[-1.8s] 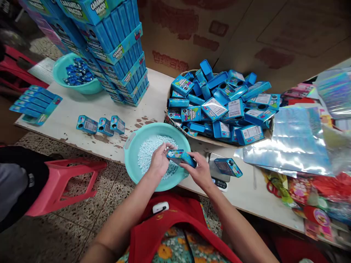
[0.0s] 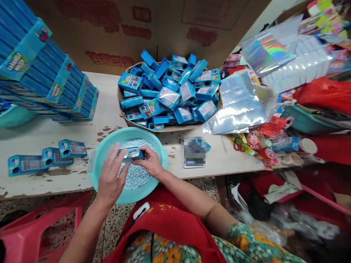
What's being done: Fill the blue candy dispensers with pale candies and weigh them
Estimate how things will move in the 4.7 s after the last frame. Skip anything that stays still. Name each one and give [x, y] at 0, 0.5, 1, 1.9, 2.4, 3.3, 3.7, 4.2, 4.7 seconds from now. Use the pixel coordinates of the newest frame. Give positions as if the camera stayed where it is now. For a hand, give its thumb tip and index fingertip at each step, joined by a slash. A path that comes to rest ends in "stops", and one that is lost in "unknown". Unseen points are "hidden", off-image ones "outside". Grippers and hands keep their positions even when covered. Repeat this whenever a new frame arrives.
blue candy dispenser: [132, 154] hidden hidden [75, 168] stops
blue candy dispenser: [200, 145] [200, 145] [194, 142] [141, 156] [199, 143] [199, 143] [199, 143] [163, 136] [85, 134]
right hand: [131, 164]/[136, 150] [172, 165]/[174, 161] [190, 145]/[197, 141] [135, 165]/[136, 154] [198, 148]/[202, 142] [230, 137]/[231, 134] [229, 131]/[230, 129] [216, 98]/[229, 90] [220, 84]/[223, 87]

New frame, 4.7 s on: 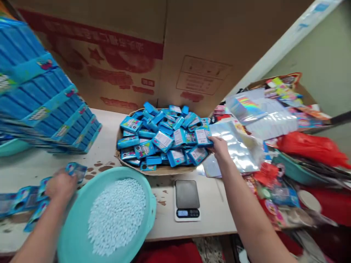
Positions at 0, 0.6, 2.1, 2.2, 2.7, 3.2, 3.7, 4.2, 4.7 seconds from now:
blue candy dispenser: [203, 137] [167, 208] [147, 205] [144, 203] [127, 219] [127, 216] [127, 214] [128, 215] [143, 197]
left hand: [78, 172]/[68, 172] [162, 215]/[163, 180] [140, 222]/[137, 220] [130, 220]/[129, 222] [93, 212]/[98, 213] [94, 202]/[98, 208] [98, 204]/[101, 209] [103, 207]/[108, 209] [146, 215]/[145, 207]
right hand: [210, 136]/[212, 137] [172, 203]/[164, 194] [144, 212]/[150, 202] [139, 213]/[148, 200] [115, 236]/[123, 218] [117, 232]/[122, 215] [118, 232]/[122, 215] [119, 228]/[125, 211] [140, 207]/[147, 196]

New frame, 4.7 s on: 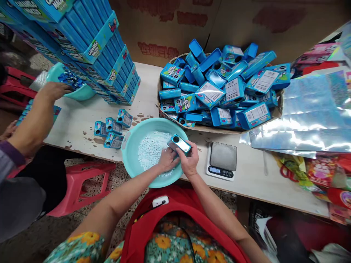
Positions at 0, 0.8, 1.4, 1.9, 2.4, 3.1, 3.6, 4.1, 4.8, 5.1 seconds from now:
blue candy dispenser: [180, 145] [168, 154] [166, 155] [166, 156] [164, 154] [165, 152] [170, 153] [175, 152] [164, 157] [193, 161]
left hand: [180, 159]/[179, 154] [150, 144]/[150, 148] [143, 135]/[145, 139] [145, 134]/[148, 139] [145, 135]/[150, 138] [150, 135]/[153, 138] [148, 142]/[150, 141] [168, 164]/[166, 163] [143, 137]/[144, 149] [151, 151]/[150, 153]
right hand: [179, 149]/[185, 143] [166, 159]/[170, 151] [160, 161]/[163, 152] [161, 159]/[164, 151] [161, 159]/[164, 150] [163, 157]/[167, 148] [169, 159]/[174, 148] [174, 157]/[178, 148] [160, 165]/[164, 155] [198, 172]/[203, 160]

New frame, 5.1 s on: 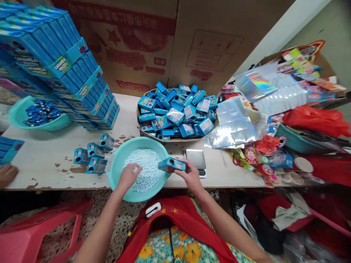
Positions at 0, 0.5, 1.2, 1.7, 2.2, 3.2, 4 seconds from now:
blue candy dispenser: [172, 165] [201, 156] stops
blue candy dispenser: [189, 112] [189, 112] [192, 112] [176, 142] [163, 159] [149, 166] [149, 163]
left hand: [138, 164]/[137, 167] [149, 162]/[147, 160] [157, 172]/[148, 172] [158, 175]/[157, 173] [164, 169]/[157, 168] [129, 155]/[127, 156] [132, 149]/[135, 153]
right hand: [175, 170]/[178, 161] [200, 160]/[211, 153] [192, 115]/[196, 116] [182, 143]/[180, 136] [166, 157]/[168, 152] [145, 172]/[144, 164] [147, 168]/[146, 161]

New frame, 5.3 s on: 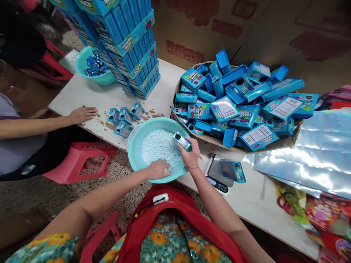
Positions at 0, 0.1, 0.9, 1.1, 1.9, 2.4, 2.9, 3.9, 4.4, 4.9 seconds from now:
blue candy dispenser: [182, 142] [182, 141] [166, 152] [167, 153] [167, 152] [167, 151] [189, 173] [248, 200] [219, 181] [188, 158]
left hand: [171, 172]/[169, 170] [166, 171]/[163, 170] [150, 133]/[151, 139] [151, 131]/[154, 137] [155, 128]/[155, 135] [160, 131]/[160, 137] [170, 153]/[166, 152] [238, 168]/[231, 166] [224, 179]/[226, 182] [179, 158]/[182, 158]
right hand: [180, 144]/[185, 138] [179, 144]/[185, 138] [160, 157]/[164, 149] [162, 156]/[165, 148] [161, 156]/[165, 147] [164, 156]/[168, 147] [196, 185]/[200, 171] [260, 210]/[266, 203] [225, 187]/[229, 178] [189, 165]/[192, 156]

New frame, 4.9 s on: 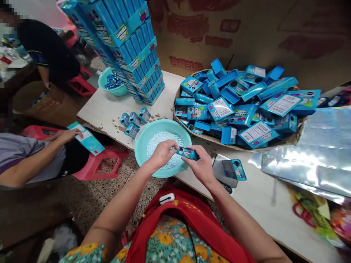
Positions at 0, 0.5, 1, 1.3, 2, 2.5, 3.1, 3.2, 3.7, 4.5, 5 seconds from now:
blue candy dispenser: [234, 169] [234, 169] [234, 169] [234, 169] [236, 167] [190, 156] [176, 150] [177, 152] [188, 154] [236, 171] [236, 171]
blue candy dispenser: [187, 153] [172, 150] [191, 165] [280, 195] [266, 199] stops
left hand: [175, 150]/[179, 151] [161, 149]/[166, 149] [158, 154]/[161, 149] [179, 151]/[180, 148] [236, 167]/[243, 165] [169, 133]/[183, 136] [163, 136]/[166, 138] [164, 137]/[167, 138] [173, 140]/[174, 139] [180, 148]/[177, 145] [206, 148]/[205, 146]
right hand: [183, 156]/[186, 148] [164, 155]/[169, 147] [189, 170]/[195, 158] [288, 200]/[306, 197] [275, 202]/[300, 210] [190, 160]/[193, 151] [173, 156]/[176, 148] [174, 156]/[178, 149] [188, 161]/[192, 154] [242, 192]/[250, 188] [261, 214]/[265, 222]

